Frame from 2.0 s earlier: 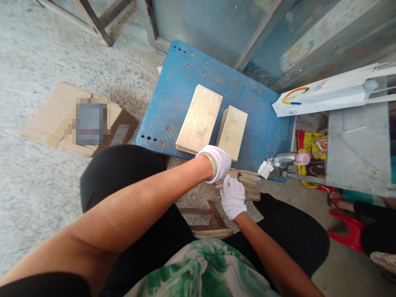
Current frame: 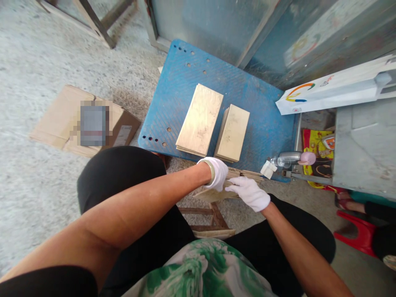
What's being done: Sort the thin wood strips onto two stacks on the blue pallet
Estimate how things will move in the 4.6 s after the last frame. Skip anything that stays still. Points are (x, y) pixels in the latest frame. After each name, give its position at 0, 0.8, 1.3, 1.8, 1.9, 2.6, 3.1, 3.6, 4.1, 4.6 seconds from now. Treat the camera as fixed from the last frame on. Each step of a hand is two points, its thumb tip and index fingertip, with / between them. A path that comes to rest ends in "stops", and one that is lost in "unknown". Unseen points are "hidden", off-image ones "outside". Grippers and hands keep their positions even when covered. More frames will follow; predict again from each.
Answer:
thin pale wood strip: (215, 193) (228, 175) (237, 162) (236, 136) (237, 131) (230, 127) (233, 129) stops
right hand: (227, 186)/(225, 185) (237, 176)/(265, 158) (219, 171)/(250, 154) (229, 138)/(248, 133) (226, 133)/(251, 129) (221, 129)/(247, 128) (240, 154)/(240, 152) (229, 184)/(229, 174) (226, 190)/(229, 176) (226, 189)/(226, 183)

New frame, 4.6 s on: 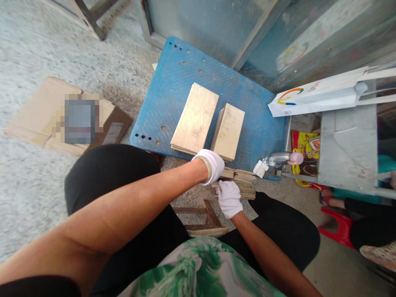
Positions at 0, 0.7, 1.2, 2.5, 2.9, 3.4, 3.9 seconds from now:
thin pale wood strip: hidden hidden (213, 187) (238, 149) (235, 134) (227, 130) (226, 131)
left hand: (213, 174)/(214, 172) (211, 180)/(210, 178) (233, 181)/(224, 177) (239, 148)/(223, 143) (217, 181)/(219, 175) (214, 201)/(219, 189) (214, 202)/(218, 191)
right hand: (220, 189)/(220, 182) (217, 183)/(217, 184) (232, 177)/(229, 176) (226, 152)/(245, 143) (223, 133)/(247, 129) (218, 127)/(245, 126) (217, 127)/(244, 126)

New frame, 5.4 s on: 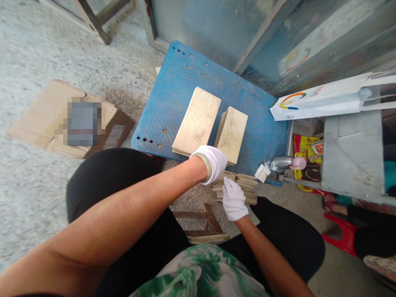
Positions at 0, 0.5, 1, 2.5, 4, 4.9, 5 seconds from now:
thin pale wood strip: hidden hidden hidden (216, 194) hidden (231, 133) (231, 133)
left hand: (217, 170)/(214, 169) (213, 178)/(216, 173) (215, 178)/(216, 175) (234, 195)/(223, 188) (228, 180)/(226, 171) (218, 202)/(220, 188) (219, 201)/(221, 188)
right hand: (226, 188)/(225, 180) (222, 187)/(224, 178) (223, 189)/(224, 180) (238, 185)/(237, 182) unknown

